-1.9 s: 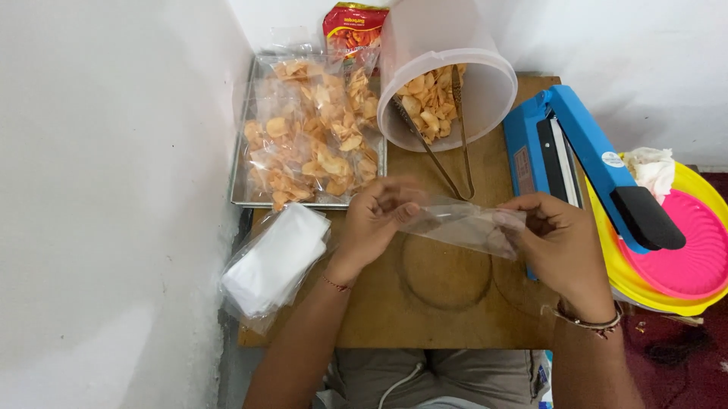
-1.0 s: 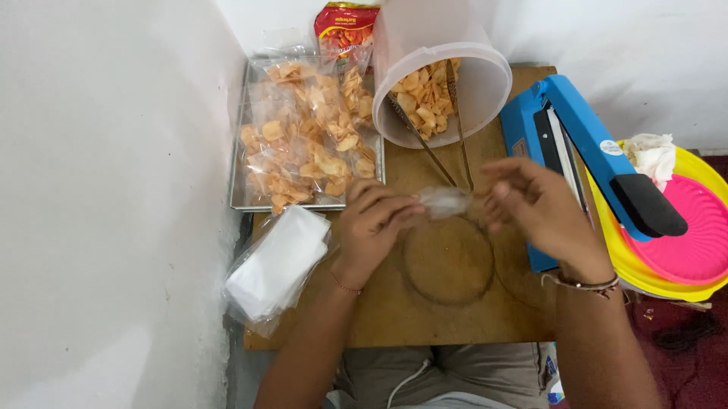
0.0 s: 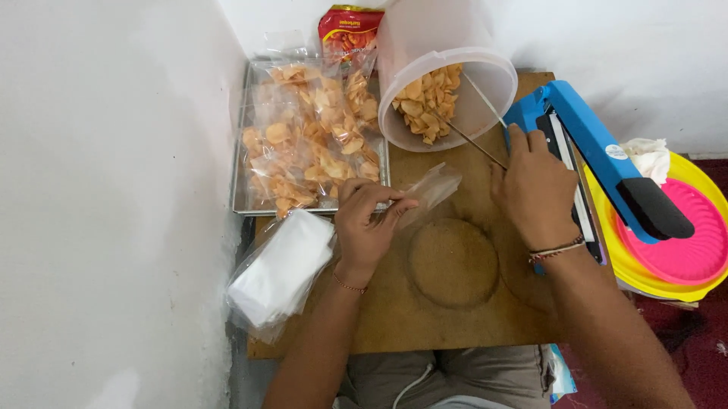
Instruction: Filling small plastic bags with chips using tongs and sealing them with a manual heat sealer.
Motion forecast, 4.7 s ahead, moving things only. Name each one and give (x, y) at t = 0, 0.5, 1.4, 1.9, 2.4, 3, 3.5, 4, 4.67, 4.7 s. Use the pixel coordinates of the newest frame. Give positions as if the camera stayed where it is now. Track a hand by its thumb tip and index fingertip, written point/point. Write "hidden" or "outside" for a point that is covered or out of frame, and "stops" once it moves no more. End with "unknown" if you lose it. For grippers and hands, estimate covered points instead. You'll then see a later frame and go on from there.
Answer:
metal tongs: (478, 127) (471, 127) (476, 119) (476, 113) (479, 121) (478, 120) (484, 112) (474, 119) (466, 123) (465, 123)
right hand: (497, 164)/(514, 129) (485, 153)/(494, 135) (494, 135)/(493, 124) (493, 131)/(494, 123) (493, 138)/(495, 133) (491, 135)/(493, 128) (502, 135)/(504, 132) (491, 138)/(491, 137) (483, 142)/(480, 144) (482, 142)/(477, 146)

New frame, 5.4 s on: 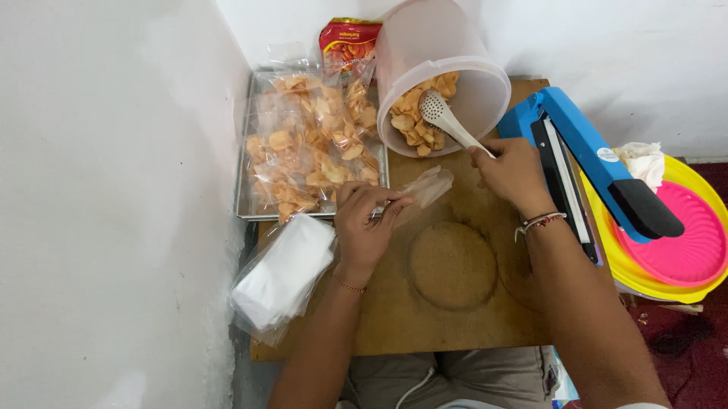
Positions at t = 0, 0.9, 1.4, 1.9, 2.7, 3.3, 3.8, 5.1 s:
metal tongs: (458, 132) (497, 184) (499, 205) (495, 204) (495, 206) (496, 209) (497, 210) (487, 211)
small clump of chips: hidden (446, 150) (447, 170) (443, 170) (442, 174) (442, 179) (440, 183) (437, 176)
left hand: (411, 196)/(399, 196) (400, 193)/(391, 194) (405, 197)/(396, 197) (404, 195)/(396, 194) (406, 197)/(398, 190) (401, 194)/(397, 187) (398, 192)/(395, 184) (391, 189)/(390, 183)
right hand: (475, 153)/(476, 147) (519, 211)/(506, 217) (530, 240)/(517, 243) (527, 240)/(515, 239) (529, 246)/(523, 235) (538, 249)/(530, 236) (538, 250)/(533, 235) (520, 238)/(510, 262)

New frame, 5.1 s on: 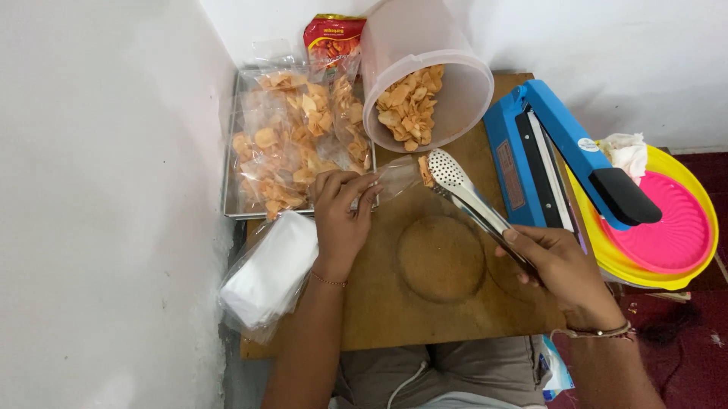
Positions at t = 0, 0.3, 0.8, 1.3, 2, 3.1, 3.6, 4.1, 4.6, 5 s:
small clear plastic bag: (394, 180) (391, 178) (383, 172) (377, 168) (379, 167) stops
metal tongs: (473, 204) (469, 203) (465, 174) (456, 116) (437, 146) (432, 148) (438, 157) (438, 157) (438, 157) (435, 146)
left hand: (378, 185)/(377, 178) (376, 181)/(373, 175) (363, 175)/(361, 170) (357, 173)/(355, 168) (357, 172)/(356, 168) (357, 174)/(358, 170) stops
right hand: (506, 230)/(497, 254) (495, 229)/(487, 228) (481, 193)/(477, 194) (464, 144)/(476, 131) (441, 176)/(472, 143) (408, 199)/(419, 193) (396, 219)/(391, 206) (391, 227)/(391, 219) (427, 150)/(429, 150) (432, 185)/(461, 146)

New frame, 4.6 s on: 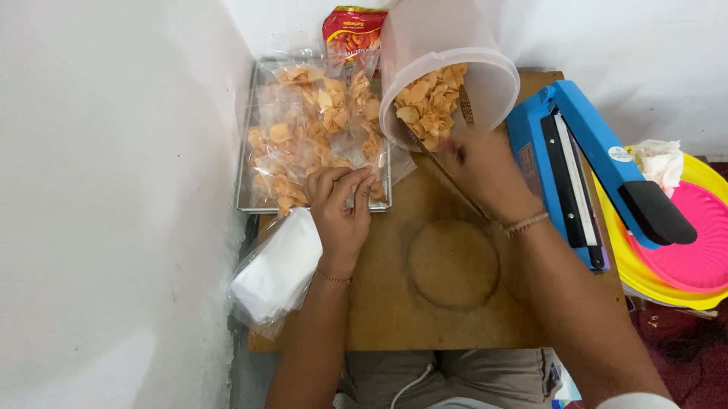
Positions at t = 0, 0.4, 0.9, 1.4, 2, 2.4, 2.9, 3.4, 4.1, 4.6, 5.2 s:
small clear plastic bag: (394, 168) (397, 172) (396, 169) (397, 170) (398, 169) (398, 169) (399, 171) (396, 172) (403, 177) (404, 185) (404, 186)
metal tongs: (453, 161) (454, 148) (465, 134) (481, 149) (469, 134) (467, 131) (478, 132) (478, 151) (494, 214) (496, 226) (498, 234)
clump of orange chips: hidden hidden hidden hidden hidden (436, 113) (445, 107) (437, 112) (432, 168) (430, 187) (428, 193)
left hand: (370, 174)/(370, 170) (375, 177)/(374, 172) (374, 176)/(374, 170) (376, 175)/(376, 171) (376, 175)/(376, 171) (377, 174)/(377, 170) (378, 176)/(378, 171) (375, 176)/(375, 172) (380, 180)/(385, 178) (383, 183)/(390, 180) (386, 184)/(389, 181)
right hand: (445, 151)/(447, 151) (448, 187)/(481, 148) (470, 178)/(501, 129) (496, 185)/(509, 138) (488, 167)/(496, 133) (498, 157)/(496, 140) (496, 158)/(500, 146) (503, 177)/(497, 164) (529, 240)/(515, 255) (538, 253)/(517, 255) (535, 257)/(512, 263)

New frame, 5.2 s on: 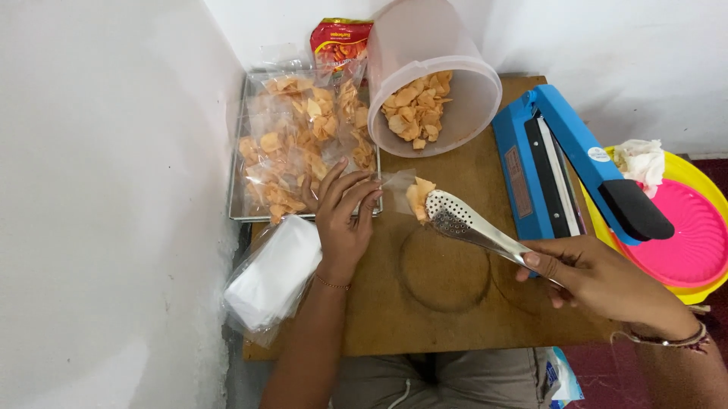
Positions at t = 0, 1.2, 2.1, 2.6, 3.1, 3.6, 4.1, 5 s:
small clear plastic bag: (395, 191) (406, 217) (405, 220) (397, 233) (390, 233) (429, 239) (423, 231) (425, 234)
metal tongs: (487, 235) (495, 252) (515, 285) (525, 282) (531, 269) (518, 258) (522, 247) (520, 226)
clump of orange chips: (419, 198) (424, 225) (440, 272) (447, 266) (448, 255) (445, 250) (441, 240) (431, 228)
left hand: (377, 189)/(379, 187) (417, 240)/(415, 202) (449, 252)/(450, 247) (450, 274)/(449, 249) (454, 267)/(453, 235) (455, 259)/(456, 224) (452, 248)/(448, 216) (440, 235)/(443, 214)
right hand: (524, 258)/(503, 263) (537, 273)/(544, 299) (549, 293)/(558, 320) (558, 276)/(602, 320) (569, 261)/(630, 313) (564, 252)/(593, 294) (569, 244)/(560, 276) (570, 222)/(570, 264)

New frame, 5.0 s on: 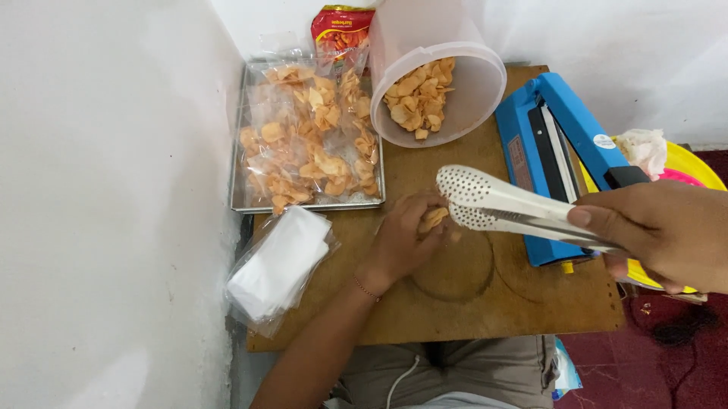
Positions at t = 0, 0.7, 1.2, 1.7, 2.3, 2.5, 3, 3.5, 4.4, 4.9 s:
small clear plastic bag: (428, 225) (381, 202) (379, 199) (389, 208) (379, 207) (380, 209) (392, 211) (408, 219) (421, 233) (416, 228)
metal tongs: (526, 215) (517, 193) (458, 147) (471, 138) (448, 117) (446, 126) (450, 134) stops
clump of orange chips: (433, 219) (364, 181) (366, 185) (384, 200) (366, 184) (368, 187) (382, 192) (402, 201) (420, 218) (413, 210)
small chip fragment: hidden (465, 239) (465, 239) (465, 239) (465, 239) (465, 239) (466, 239) (468, 218) hidden hidden
left hand: (443, 226)/(446, 205) (395, 191)/(384, 170) (390, 190)/(386, 168) (408, 205)/(395, 179) (376, 185)/(386, 172) (349, 177)/(382, 166) (406, 210)/(402, 174) (414, 239)/(425, 185) (419, 250)/(445, 200) (416, 250)/(440, 193)
right hand: (575, 211)/(575, 254) (544, 241)/(547, 208) (455, 176)/(495, 145) (481, 173)/(502, 131) (462, 155)/(467, 118) (456, 161)/(467, 123) (470, 236)/(469, 229) (478, 221)/(476, 214) (454, 180)/(478, 143) (451, 239)/(443, 193)

